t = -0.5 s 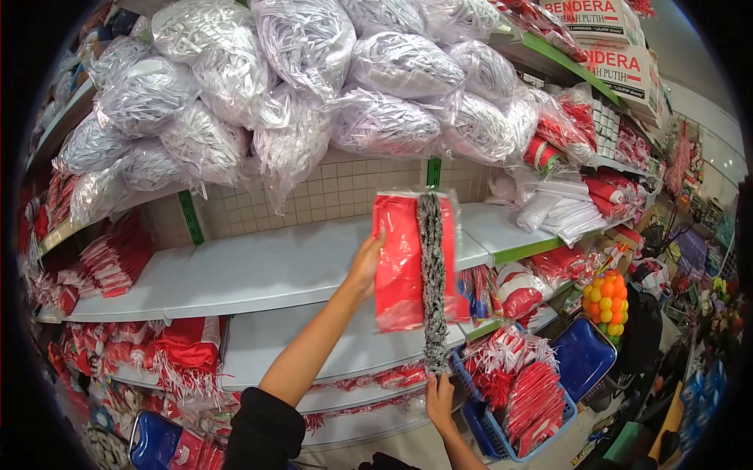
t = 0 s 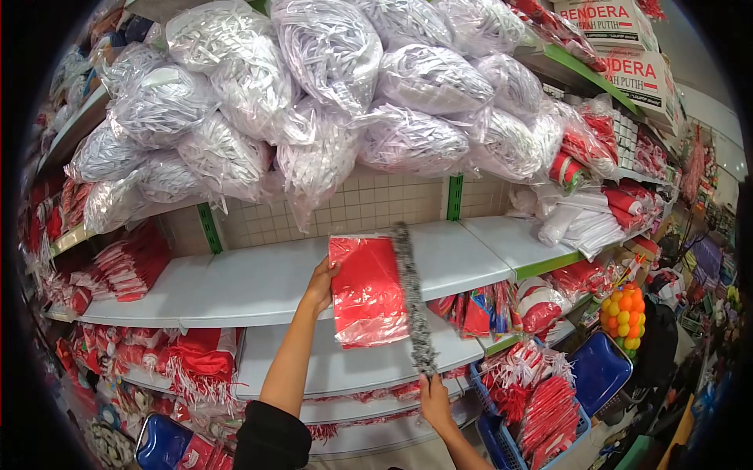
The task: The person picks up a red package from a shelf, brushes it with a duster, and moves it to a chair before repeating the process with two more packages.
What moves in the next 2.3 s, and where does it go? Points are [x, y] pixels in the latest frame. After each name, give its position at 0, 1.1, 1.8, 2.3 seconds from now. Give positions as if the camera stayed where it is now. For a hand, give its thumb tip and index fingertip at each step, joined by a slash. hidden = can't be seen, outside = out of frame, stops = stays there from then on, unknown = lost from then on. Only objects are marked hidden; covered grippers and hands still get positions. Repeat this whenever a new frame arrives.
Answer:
red plastic-wrapped package: [369, 290] [351, 277] [353, 274] [363, 281]
gray fluffy duster: [414, 305] [405, 301] [411, 295] [356, 307]
left hand: [340, 261]/[342, 250] [315, 259]/[320, 250] [316, 259]/[320, 249] [327, 260]/[333, 251]
right hand: [422, 377]/[426, 373] [401, 378]/[403, 384] [410, 364]/[408, 378] [391, 369]/[396, 380]

